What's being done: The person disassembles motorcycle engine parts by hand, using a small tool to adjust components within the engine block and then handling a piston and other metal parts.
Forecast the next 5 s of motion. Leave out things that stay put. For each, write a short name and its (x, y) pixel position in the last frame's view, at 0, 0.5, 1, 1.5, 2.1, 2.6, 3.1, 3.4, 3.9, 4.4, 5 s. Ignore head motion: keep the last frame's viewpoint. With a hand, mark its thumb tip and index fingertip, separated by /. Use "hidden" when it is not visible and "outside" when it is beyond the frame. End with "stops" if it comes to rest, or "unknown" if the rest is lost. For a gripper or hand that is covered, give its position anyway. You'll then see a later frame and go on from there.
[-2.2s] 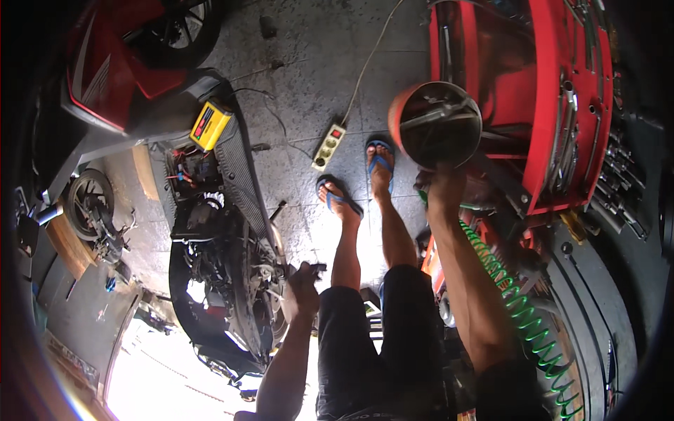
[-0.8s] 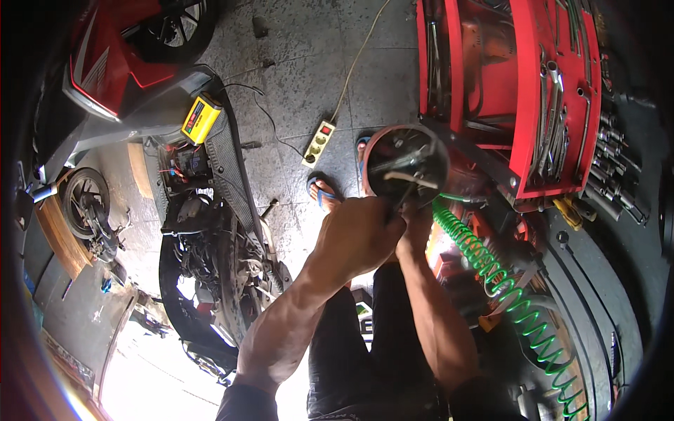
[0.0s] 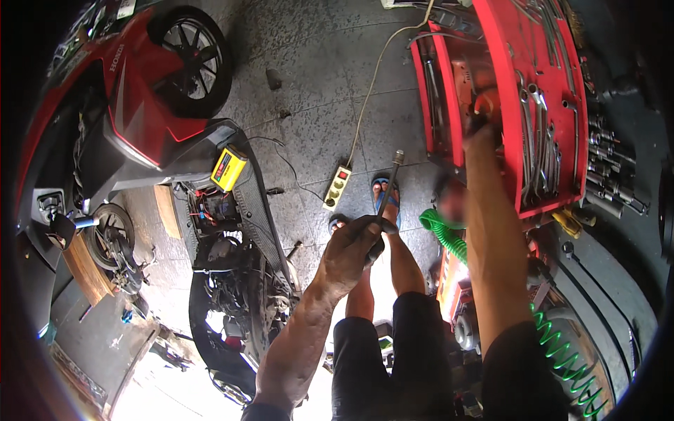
round orange tool can: (484, 107) (510, 123) hidden hidden hidden hidden hidden hidden hidden hidden hidden
long thin metal rod tool: (386, 195) (391, 249) (346, 407) outside outside outside outside outside outside (348, 380) (368, 374)
small chrome socket: (398, 158) (449, 225) hidden hidden hidden hidden outside outside hidden hidden hidden
left hand: (377, 222)/(393, 231) (366, 268)/(373, 261) (337, 406)/(341, 382) outside outside outside outside outside outside (222, 394)/(262, 354) (226, 394)/(272, 331)
right hand: (493, 109)/(484, 106) (423, 231)/(424, 222) outside/(381, 404) outside outside outside outside outside outside/(389, 418) (581, 174)/(576, 179) (570, 164)/(562, 172)

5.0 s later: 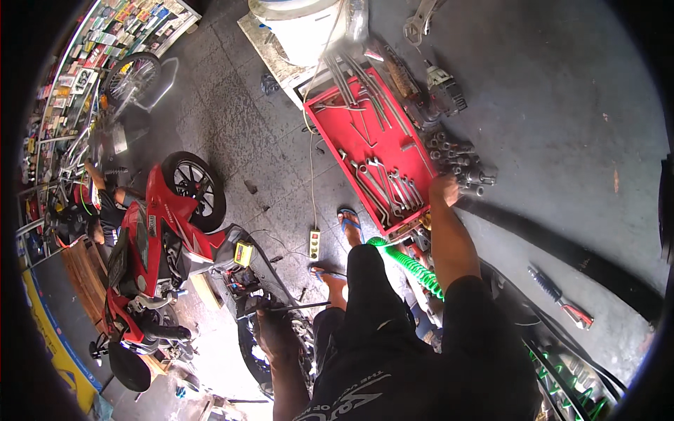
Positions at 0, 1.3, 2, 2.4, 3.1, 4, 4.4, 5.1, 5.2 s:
long thin metal rod tool: (299, 306) (297, 307) (298, 311) (308, 328) (313, 326) (316, 316) (310, 314) (300, 360) (299, 360)
short steel socket: hidden (325, 274) (328, 281) (313, 283) (322, 285) (320, 277) (311, 282) (351, 258) (356, 260)
left hand: (257, 309)/(269, 297) (250, 289)/(259, 286) (246, 288)/(256, 299) (294, 276)/(307, 289) (303, 273)/(314, 283) (300, 262)/(318, 269) (289, 259)/(305, 268) (242, 382)/(150, 341) (235, 410)/(128, 367)
right hand: (445, 174)/(444, 181) (336, 269)/(324, 267) (323, 282)/(323, 277) (313, 291)/(314, 277) (319, 295)/(317, 278) (316, 287)/(312, 269) (314, 291)/(310, 275) (346, 254)/(346, 254) (349, 252)/(350, 254)

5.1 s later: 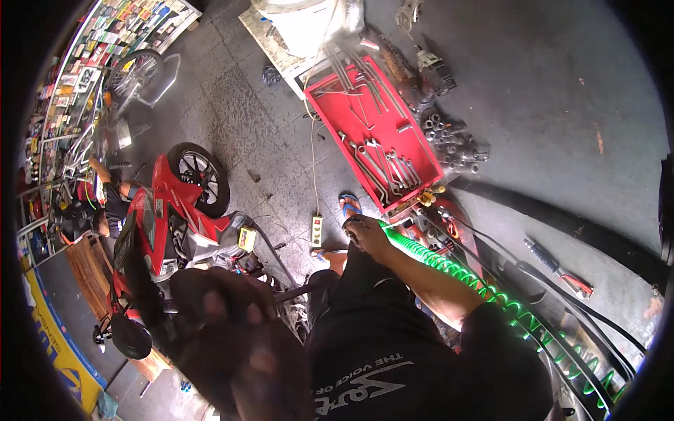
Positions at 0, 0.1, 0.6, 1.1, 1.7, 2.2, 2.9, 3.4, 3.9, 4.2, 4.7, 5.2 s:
long thin metal rod tool: (295, 292) (293, 280) (300, 276) hidden hidden hidden hidden hidden hidden hidden hidden hidden
short steel socket: (352, 234) (356, 236) (371, 226) (384, 218) hidden hidden hidden hidden hidden hidden hidden hidden
deep steel socket with extension: hidden hidden hidden hidden hidden hidden hidden hidden (462, 119) (397, 130) (342, 205) (349, 227)
hollow steel piston pin: hidden hidden hidden (228, 259) hidden hidden hidden hidden hidden hidden (301, 237) (310, 255)
left hand: (238, 312)/(156, 274) (227, 331)/(131, 288) (218, 349)/(118, 297) (258, 267)/(235, 231) (259, 270)/(269, 267) (267, 284)/(268, 278) (268, 289)/(268, 281) (271, 287)/(269, 279) (279, 258)/(285, 257) (323, 221)/(314, 201) (337, 243)/(313, 208) (345, 259)/(321, 227)
right hand: (347, 229)/(347, 231) (349, 228)/(351, 231) (366, 212)/(368, 222) (383, 206)/(381, 212) (424, 171)/(423, 173) (463, 144)/(462, 152) (464, 125)/(470, 139) (471, 127)/(474, 141) (499, 125)/(495, 142) (462, 136)/(450, 146) (390, 184)/(379, 198) (367, 205)/(363, 218)

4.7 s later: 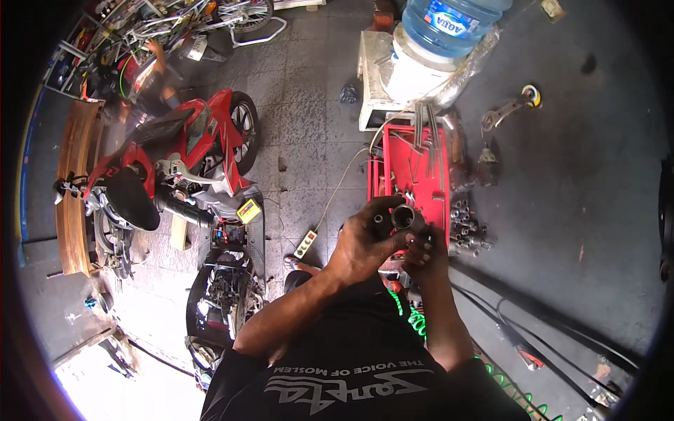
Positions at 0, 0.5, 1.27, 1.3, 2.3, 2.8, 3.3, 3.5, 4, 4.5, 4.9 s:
long thin metal rod tool: hidden hidden hidden hidden (316, 272) (295, 284) (295, 279) (294, 279) (300, 273) (301, 278) (298, 282)
deep steel socket with extension: (404, 218) (400, 236) (353, 221) (354, 221) (473, 240) hidden hidden hidden hidden hidden hidden
hollow steel piston pin: (378, 219) (374, 237) hidden hidden hidden hidden hidden hidden hidden hidden hidden
left hand: (407, 236)/(400, 204) (401, 253)/(396, 221) (344, 209)/(342, 218) (344, 209)/(342, 220) (318, 231)/(321, 235) (288, 244)/(292, 250) (279, 250)/(283, 242) (277, 251)/(281, 242) (282, 248)/(282, 241) (279, 253)/(278, 247) (277, 257)/(276, 254)
right hand: (433, 225)/(423, 230) (410, 230)/(402, 239) (395, 244)/(385, 258) (396, 245)/(386, 259) (484, 231)/(484, 241) (485, 222)/(487, 232) (480, 221)/(484, 229) (477, 219)/(481, 229) (477, 219)/(483, 229) (464, 218)/(468, 221) (465, 218)/(468, 219)

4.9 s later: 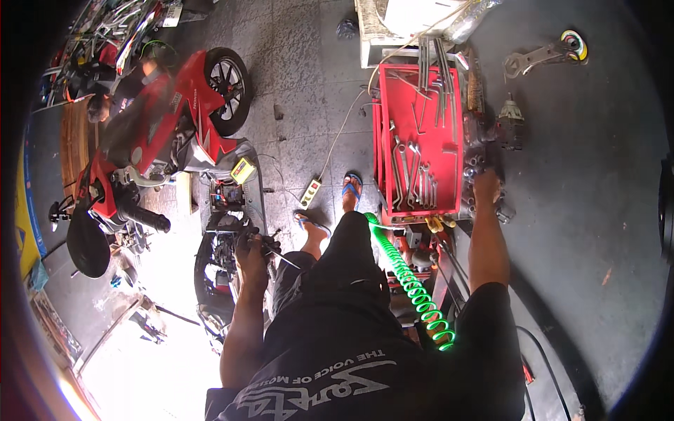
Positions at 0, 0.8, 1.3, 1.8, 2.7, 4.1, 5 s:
long thin metal rod tool: (282, 258) (272, 272) (227, 330) (226, 377) (221, 377) (192, 371) (134, 301)
deep steel socket with extension: hidden (258, 253) (211, 369) (218, 402) (210, 401) (174, 375) (136, 312)
left hand: (257, 234)/(257, 229) (256, 260)/(258, 252) (227, 333)/(219, 327) (226, 376)/(222, 372) (222, 376)/(219, 371) (188, 369)/(189, 366) (131, 297)/(132, 293)
right hand: (482, 175)/(486, 175) (348, 199)/(334, 199) (242, 320)/(249, 315) (229, 366)/(231, 360) (223, 370)/(222, 364) (180, 355)/(185, 356) (149, 302)/(150, 302)

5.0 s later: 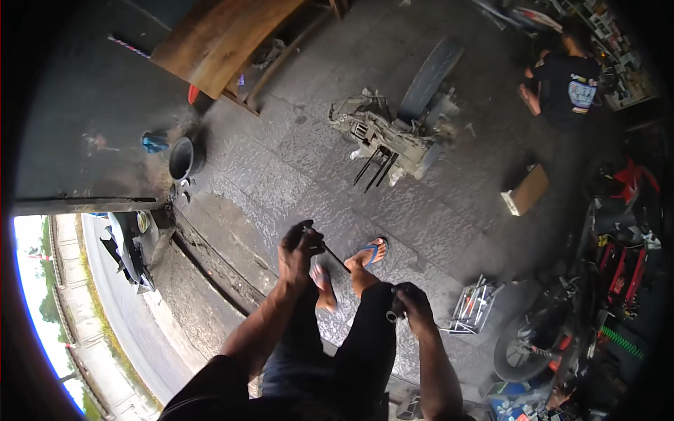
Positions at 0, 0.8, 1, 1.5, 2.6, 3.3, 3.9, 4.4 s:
long thin metal rod tool: (333, 256) (344, 182) (345, 180) (349, 175) stops
deep steel socket with extension: (394, 313) (366, 205) (359, 199) (371, 202) stops
hollow steel piston pin: hidden hidden hidden (335, 164) (377, 163) hidden hidden hidden
left hand: (308, 230)/(310, 223) (346, 184)/(349, 180) (347, 186)/(350, 181) (336, 167)/(336, 161) (372, 175)/(381, 164) (378, 162)/(387, 166) (376, 163)/(386, 166) (374, 162)/(381, 164)
right hand: (401, 290)/(395, 291) (367, 196)/(375, 192) (357, 194)/(366, 186) (355, 190)/(356, 188) (391, 202)/(393, 202) (423, 197)/(421, 195) (420, 192)/(418, 191) (417, 192)/(415, 189)

